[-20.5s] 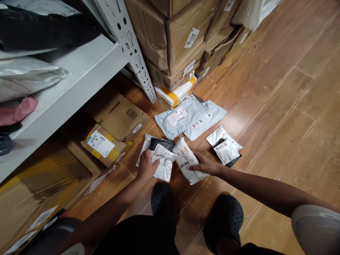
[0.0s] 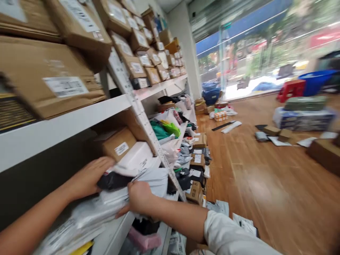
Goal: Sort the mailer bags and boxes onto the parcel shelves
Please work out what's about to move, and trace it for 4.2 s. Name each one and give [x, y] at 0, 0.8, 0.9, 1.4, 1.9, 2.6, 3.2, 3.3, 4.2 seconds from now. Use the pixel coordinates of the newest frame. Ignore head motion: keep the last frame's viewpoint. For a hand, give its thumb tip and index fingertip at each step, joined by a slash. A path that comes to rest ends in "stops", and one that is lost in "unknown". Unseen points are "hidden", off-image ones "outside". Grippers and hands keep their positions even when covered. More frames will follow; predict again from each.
bunch of small black and white mailers: [113, 186] hidden hidden hidden [113, 176] [111, 185] [113, 181] [112, 182] [106, 181]
white padded mailer with barcode: [109, 203] hidden hidden hidden [111, 194] [92, 207] [91, 210] stops
crumpled grey mailer bag: [154, 181] hidden hidden hidden [153, 180] [145, 185] [143, 187] [142, 190] [200, 234]

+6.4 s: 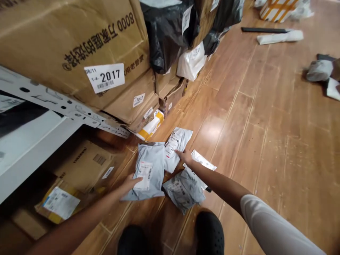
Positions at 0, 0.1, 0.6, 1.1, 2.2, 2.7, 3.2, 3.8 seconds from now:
crumpled grey mailer bag: [184, 190] [184, 190] [184, 190] [178, 193] [182, 187] [186, 187] [182, 222] [182, 222]
large blue-grey mailer bag: [147, 171] [143, 176] [139, 179] [136, 181] [143, 184] stops
light grey mailer with red-marked label: [176, 148] [175, 146] [151, 181] [149, 172] [154, 182] [155, 179] stops
small silvery white packet: hidden hidden [186, 179] [186, 179] [205, 180] [212, 175] [222, 182] [221, 180]
small black mailer: hidden [206, 185] [206, 185] [206, 185] [206, 185] [206, 185] [206, 177] [193, 179]
left hand: [143, 178]/[143, 174] [139, 184]/[139, 176] unknown
right hand: [175, 150]/[177, 147] [176, 148]/[178, 146] [144, 178]/[141, 182] [182, 204]/[178, 179] [201, 170]/[205, 159] [210, 172]/[211, 169] [218, 184]/[213, 182] [215, 181]/[212, 178]

